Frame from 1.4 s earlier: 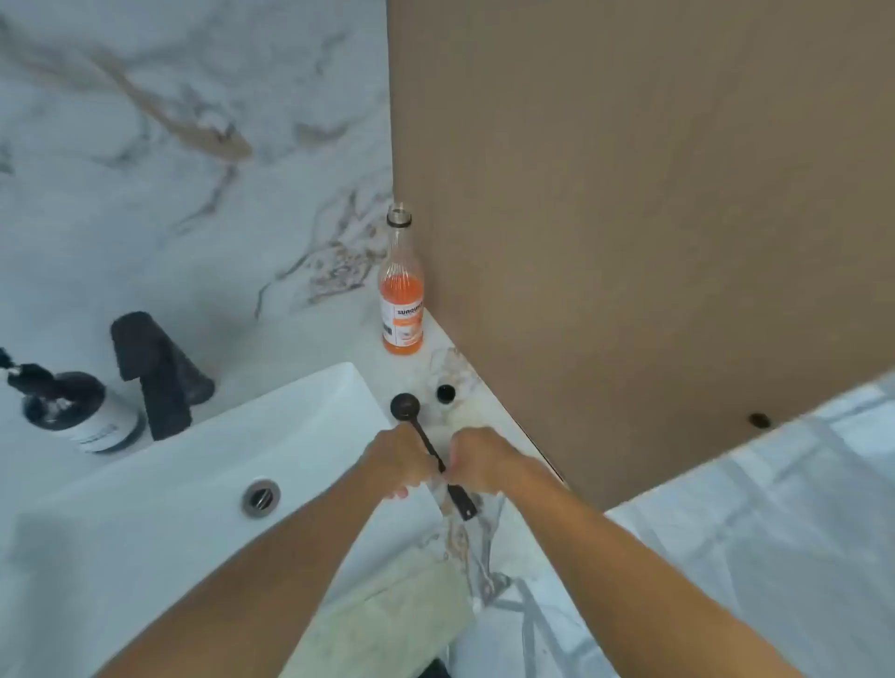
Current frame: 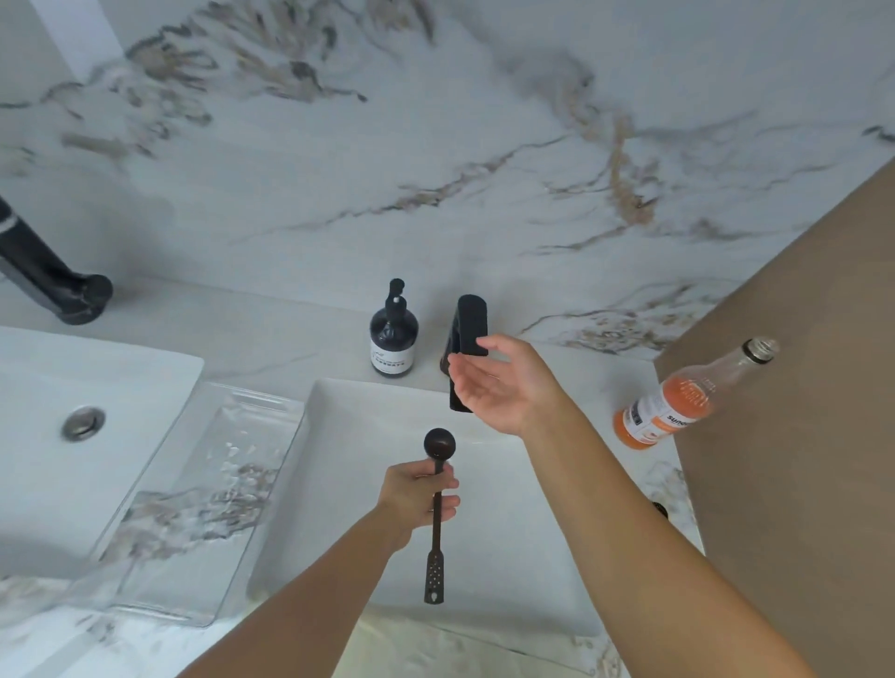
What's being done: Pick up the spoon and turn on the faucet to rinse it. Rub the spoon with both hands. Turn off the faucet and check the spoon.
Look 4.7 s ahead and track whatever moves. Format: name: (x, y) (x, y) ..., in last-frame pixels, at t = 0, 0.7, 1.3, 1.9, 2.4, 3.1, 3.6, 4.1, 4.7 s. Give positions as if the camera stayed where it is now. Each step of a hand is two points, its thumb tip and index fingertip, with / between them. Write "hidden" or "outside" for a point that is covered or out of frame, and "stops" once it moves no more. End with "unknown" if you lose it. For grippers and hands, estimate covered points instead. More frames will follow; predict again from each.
dark long-handled spoon: (438, 512) (445, 495) (504, 467) (486, 485) (475, 496) (488, 482) (486, 454) (474, 499) (474, 427)
left hand: (457, 478)/(459, 478) (465, 447)/(470, 469) (461, 427)/(464, 453) (448, 425)/(458, 435) (450, 430)/(464, 420) (458, 387)/(446, 413) (474, 407)/(470, 407) (460, 414)/(473, 416) (518, 313)/(507, 363)
right hand: (469, 343)/(450, 359) (457, 436)/(463, 439) (470, 449)/(479, 470) (461, 448)/(471, 474) (457, 441)/(460, 464) (464, 438)/(483, 464) (478, 441)/(471, 461) (485, 368)/(472, 319) (442, 431)/(442, 457)

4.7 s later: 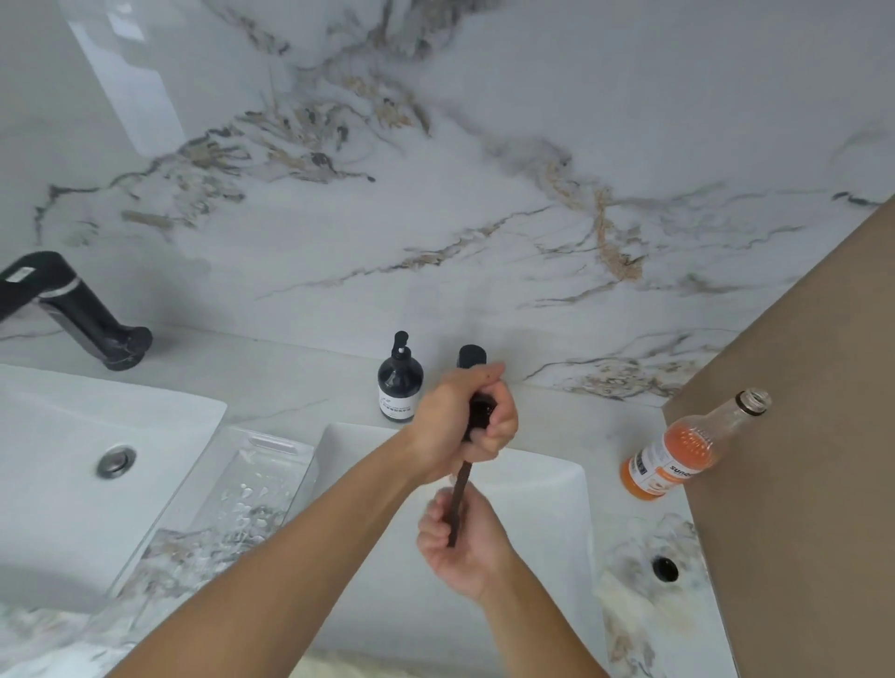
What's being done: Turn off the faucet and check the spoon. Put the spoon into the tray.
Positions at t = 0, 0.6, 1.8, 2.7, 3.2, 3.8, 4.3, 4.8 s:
dark long-handled spoon: (463, 475) (471, 438) (489, 500) (350, 531) (215, 502) (261, 543) (202, 530) (204, 562)
left hand: (501, 369)/(487, 416) (520, 308)/(510, 376) (491, 478)/(502, 478) (357, 504)/(347, 514) (221, 492)/(222, 495) (295, 516)/(283, 515) (222, 500)/(222, 507) (229, 528)/(213, 541)
right hand: (438, 478)/(436, 504) (448, 423)/(470, 494) (486, 534)/(462, 562) (349, 586)/(339, 585) (169, 577)/(172, 566) (225, 587)/(222, 571) (153, 580)/(182, 575) (171, 595)/(176, 603)

